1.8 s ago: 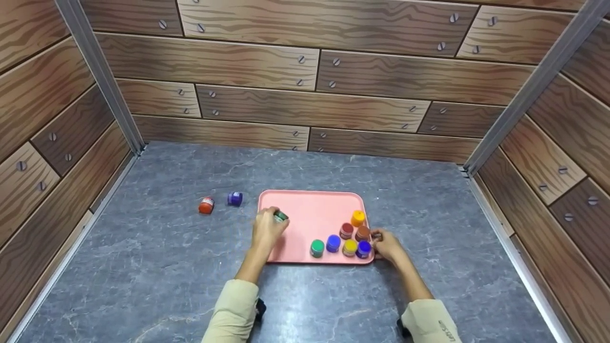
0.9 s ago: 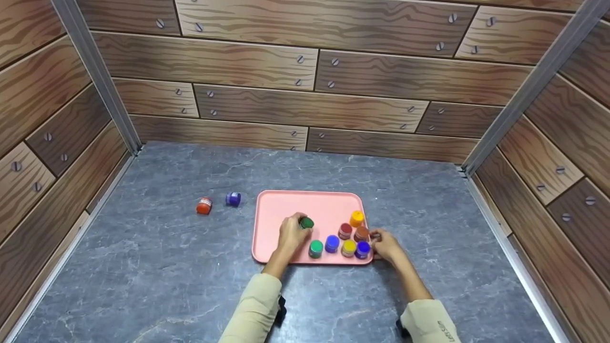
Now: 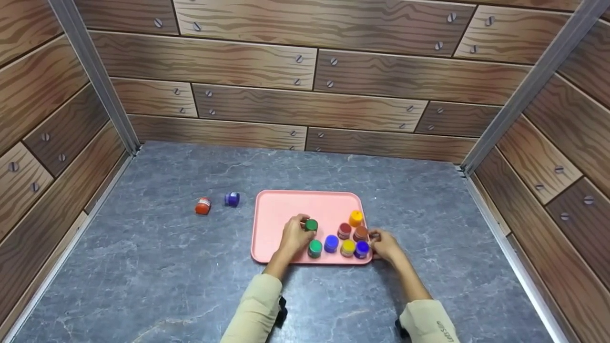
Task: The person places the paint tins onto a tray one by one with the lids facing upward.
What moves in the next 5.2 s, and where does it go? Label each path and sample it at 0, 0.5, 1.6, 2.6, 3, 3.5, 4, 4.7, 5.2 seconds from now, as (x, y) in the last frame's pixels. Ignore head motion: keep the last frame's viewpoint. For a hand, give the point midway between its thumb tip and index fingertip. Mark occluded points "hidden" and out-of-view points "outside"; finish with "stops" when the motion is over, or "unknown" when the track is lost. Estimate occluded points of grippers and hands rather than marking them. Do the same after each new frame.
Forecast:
purple paint tin: (232, 199) (232, 199) hidden (232, 203) (232, 204) (233, 201) (241, 200) (258, 212) (274, 218)
left hand: (321, 228) (294, 208) (249, 204) (242, 205) (241, 206) (245, 205) (255, 204) (272, 212) (286, 221)

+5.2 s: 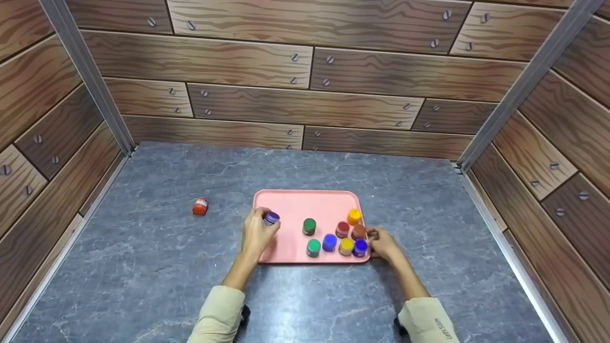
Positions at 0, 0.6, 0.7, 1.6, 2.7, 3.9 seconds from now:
purple paint tin: (272, 218) (279, 228) (280, 229) (281, 234) (281, 238) (280, 240)
left hand: (284, 220) (292, 231) (291, 232) (292, 237) (292, 242) (244, 204)

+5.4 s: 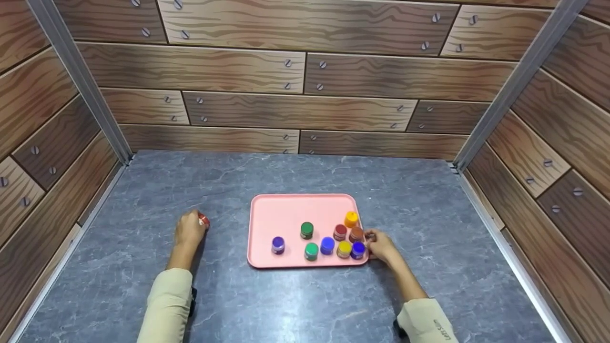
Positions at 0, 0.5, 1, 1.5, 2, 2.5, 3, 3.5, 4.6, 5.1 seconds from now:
red-orange paint tin: (203, 221) (217, 214) (231, 213) (239, 215) (244, 211) (257, 213) (267, 216) (271, 219) (271, 223) (272, 226)
left hand: (215, 225) (228, 218) (245, 217) (251, 219) (258, 215) (270, 215) (279, 218) (282, 222) (282, 226) (283, 228)

